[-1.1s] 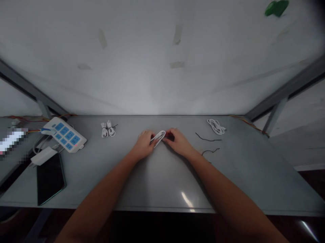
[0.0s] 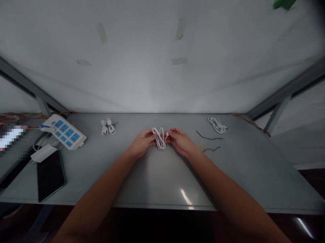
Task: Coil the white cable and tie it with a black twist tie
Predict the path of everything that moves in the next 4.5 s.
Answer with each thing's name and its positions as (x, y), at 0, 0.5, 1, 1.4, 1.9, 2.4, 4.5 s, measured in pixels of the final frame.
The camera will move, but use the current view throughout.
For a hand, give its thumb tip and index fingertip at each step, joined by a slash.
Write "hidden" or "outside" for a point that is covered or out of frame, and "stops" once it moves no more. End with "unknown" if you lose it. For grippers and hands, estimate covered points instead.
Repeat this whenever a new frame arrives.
left hand: (160, 134)/(160, 134) (156, 130)/(153, 131) (154, 128)/(156, 132) (154, 128)/(154, 131) (154, 129)/(152, 130) (162, 134)/(160, 137) (132, 117)/(134, 119)
right hand: (167, 131)/(169, 132) (169, 127)/(172, 129) (161, 140)/(164, 136) (161, 141)/(163, 139) (164, 134)/(166, 137) (161, 137)/(161, 141) (202, 118)/(199, 117)

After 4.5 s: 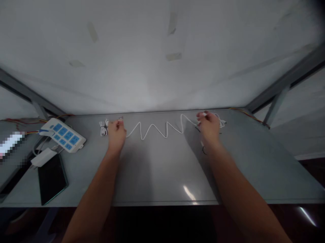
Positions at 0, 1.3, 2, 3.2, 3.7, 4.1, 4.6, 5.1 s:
white cable: (159, 130) (162, 137) (160, 143) (161, 133) (162, 136) (160, 134) (166, 137) (162, 134)
black twist tie: (209, 144) (209, 144) (209, 144) (209, 144) (209, 144) (189, 137) (165, 128) (157, 128)
left hand: (130, 117)/(132, 119) (145, 130)/(146, 132) (159, 137)/(161, 138) (158, 131)/(160, 129) (156, 131)/(156, 139) (154, 130)/(154, 137) (160, 130)/(162, 130) (155, 127)/(160, 133)
right hand: (200, 113)/(198, 113) (181, 123)/(181, 125) (162, 137)/(162, 135) (165, 128)/(168, 130) (183, 135)/(184, 132) unknown

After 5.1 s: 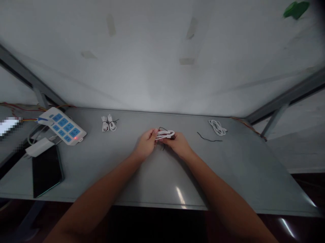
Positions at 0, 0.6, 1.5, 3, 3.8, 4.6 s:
black twist tie: (162, 129) (161, 130) (165, 136) (169, 133) (167, 136) (163, 137)
left hand: (159, 128)/(162, 134) (155, 131)/(156, 135) (164, 138)/(165, 138) (167, 136)/(164, 136) (165, 137)/(164, 129) (160, 139)/(166, 132)
right hand: (159, 140)/(158, 135) (165, 142)/(162, 145) (169, 135)/(166, 137) (168, 133)/(168, 133) (167, 136)/(166, 137) (165, 136)/(166, 139)

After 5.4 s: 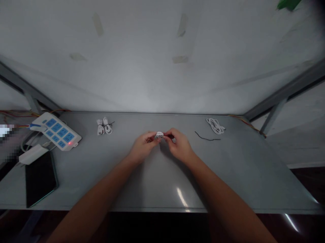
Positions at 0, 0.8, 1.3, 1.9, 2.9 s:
black twist tie: (161, 137) (161, 136) (162, 137) hidden (161, 127)
left hand: (161, 139)/(163, 138) (162, 139)/(158, 133) (156, 136)/(159, 140) (158, 139)/(163, 136) (148, 134)/(148, 126)
right hand: (165, 137)/(164, 138) (162, 137)/(163, 139) (162, 136)/(163, 139) (161, 136)/(162, 139) (170, 134)/(171, 125)

